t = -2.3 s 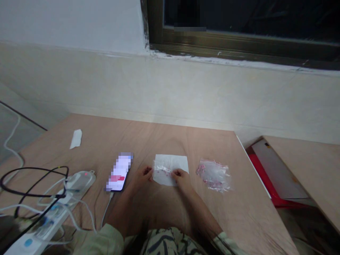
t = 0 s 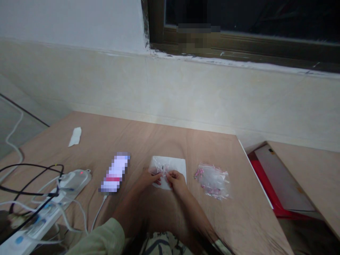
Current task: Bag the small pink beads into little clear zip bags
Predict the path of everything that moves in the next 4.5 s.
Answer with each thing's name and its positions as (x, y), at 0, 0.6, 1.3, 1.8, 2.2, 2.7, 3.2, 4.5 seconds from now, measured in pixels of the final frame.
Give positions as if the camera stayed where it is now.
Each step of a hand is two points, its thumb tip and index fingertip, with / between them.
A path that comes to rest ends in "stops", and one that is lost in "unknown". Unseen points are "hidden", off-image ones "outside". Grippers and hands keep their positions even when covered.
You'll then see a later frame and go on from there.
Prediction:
small clear zip bag: (160, 169) (161, 169) (167, 171) (168, 173) (168, 178) (166, 186) (166, 183) (170, 148)
left hand: (164, 174)/(161, 177) (164, 168)/(161, 172) (156, 176)/(157, 163) (163, 171)/(164, 173) (161, 176)/(161, 178) (164, 178)/(164, 183) (164, 175)/(163, 180) (149, 167)/(151, 168)
right hand: (166, 174)/(168, 178) (167, 173)/(168, 177) (176, 169)/(176, 171) (175, 173)/(174, 171) (173, 177)/(175, 182) (169, 178)/(171, 182) (171, 177)/(173, 181) (199, 174)/(201, 168)

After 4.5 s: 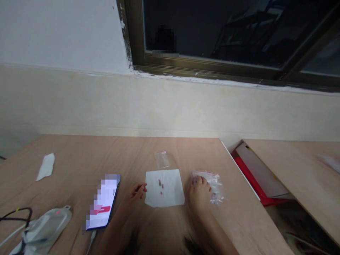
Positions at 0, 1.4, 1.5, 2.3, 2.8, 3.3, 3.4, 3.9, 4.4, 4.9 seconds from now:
small clear zip bag: hidden (159, 197) (159, 199) (164, 201) (154, 194) (153, 196) (153, 193) (154, 192) stops
left hand: (145, 187)/(147, 187) (159, 204)/(157, 210) (159, 201)/(158, 207) (150, 197)/(151, 196) (145, 196)/(143, 197) (144, 196)/(141, 198) (144, 195)/(141, 197) (146, 193)/(144, 196) (148, 189)/(144, 192) (149, 189)/(146, 192)
right hand: (195, 183)/(196, 176) (160, 200)/(163, 207) (161, 197)/(164, 204) (168, 196)/(164, 195) (166, 190)/(167, 192) (163, 193)/(164, 196) (164, 193)/(165, 196) (164, 191)/(165, 196) stops

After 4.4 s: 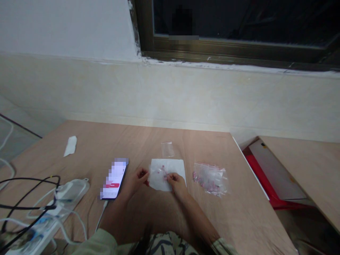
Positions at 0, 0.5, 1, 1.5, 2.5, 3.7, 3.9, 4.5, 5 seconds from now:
small clear zip bag: (158, 174) (158, 174) (159, 174) (159, 173) (167, 175) (166, 185) (163, 180) (167, 150) (167, 150)
left hand: (151, 173)/(147, 175) (152, 172)/(149, 175) (158, 171)/(157, 173) (158, 172)/(155, 172) (160, 172)/(160, 176) (162, 176)/(161, 180) (155, 170)/(156, 173) (146, 169)/(147, 173) (150, 178)/(151, 181)
right hand: (167, 176)/(167, 180) (167, 176)/(168, 180) (168, 176)/(167, 179) (168, 176)/(168, 179) (173, 172)/(174, 177) (169, 176)/(171, 181) (168, 181)/(169, 188) (186, 165)/(190, 160) (198, 175)/(196, 169)

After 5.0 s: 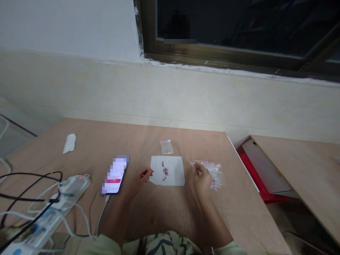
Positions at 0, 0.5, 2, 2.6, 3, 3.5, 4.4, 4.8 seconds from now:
small clear zip bag: (201, 169) (169, 172) (163, 175) (162, 179) (155, 173) (156, 173) (159, 170) (158, 170)
left hand: (151, 172)/(152, 175) (163, 176)/(163, 178) (158, 175)/(157, 180) (151, 176)/(152, 181) (148, 169)/(146, 174) (149, 170)/(147, 171) (152, 169)/(149, 168) (152, 168)/(150, 168)
right hand: (196, 169)/(194, 164) (175, 172)/(174, 167) (168, 176)/(171, 180) (164, 175)/(162, 176) (163, 175)/(164, 176) (165, 173)/(166, 178) (169, 169)/(169, 173) (167, 170)/(169, 170)

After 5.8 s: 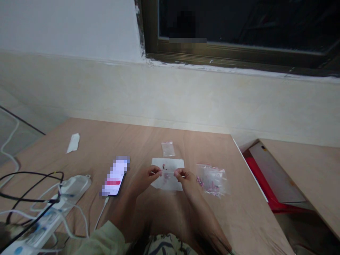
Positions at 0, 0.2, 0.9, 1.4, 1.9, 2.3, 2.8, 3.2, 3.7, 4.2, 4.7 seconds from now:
small clear zip bag: (168, 178) (166, 181) (168, 191) (168, 165) (168, 149) stops
small clear zip bag: hidden hidden hidden hidden hidden (202, 173) (198, 172) (194, 170) (173, 173) (165, 176) (167, 178)
left hand: (161, 173)/(162, 175) (159, 176)/(159, 177) (164, 177)/(165, 180) (152, 161)/(154, 165) (149, 168)/(150, 173) (151, 177)/(152, 182) (153, 174)/(155, 179) (159, 176)/(161, 181) (166, 171)/(166, 177) (168, 183)/(164, 185) (168, 182)/(167, 187)
right hand: (175, 172)/(176, 176) (173, 174)/(174, 178) (168, 174)/(171, 179) (170, 164)/(170, 170) (191, 166)/(194, 160) (197, 175)/(196, 170) unknown

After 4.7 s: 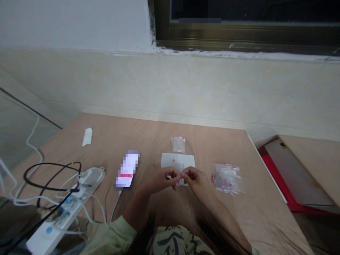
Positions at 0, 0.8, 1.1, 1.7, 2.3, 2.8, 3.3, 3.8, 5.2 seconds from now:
small clear zip bag: (180, 174) (182, 173) (175, 177) (166, 172) (168, 169) (169, 167) (178, 169) (179, 174) (178, 174)
left hand: (181, 179)/(180, 183) (179, 177)/(177, 180) (167, 172)/(168, 177) (158, 170)/(157, 171) (161, 167)/(158, 167) (163, 165)/(160, 165) (165, 174)/(163, 174) (174, 171)/(174, 174) (173, 169)/(172, 173)
right hand: (182, 173)/(181, 178) (182, 172)/(178, 171) (180, 176)/(177, 173) (175, 172)/(176, 176) (177, 171)/(177, 176) (177, 170)/(177, 175) (187, 165)/(186, 169) (185, 169)/(185, 170) (181, 176)/(181, 179)

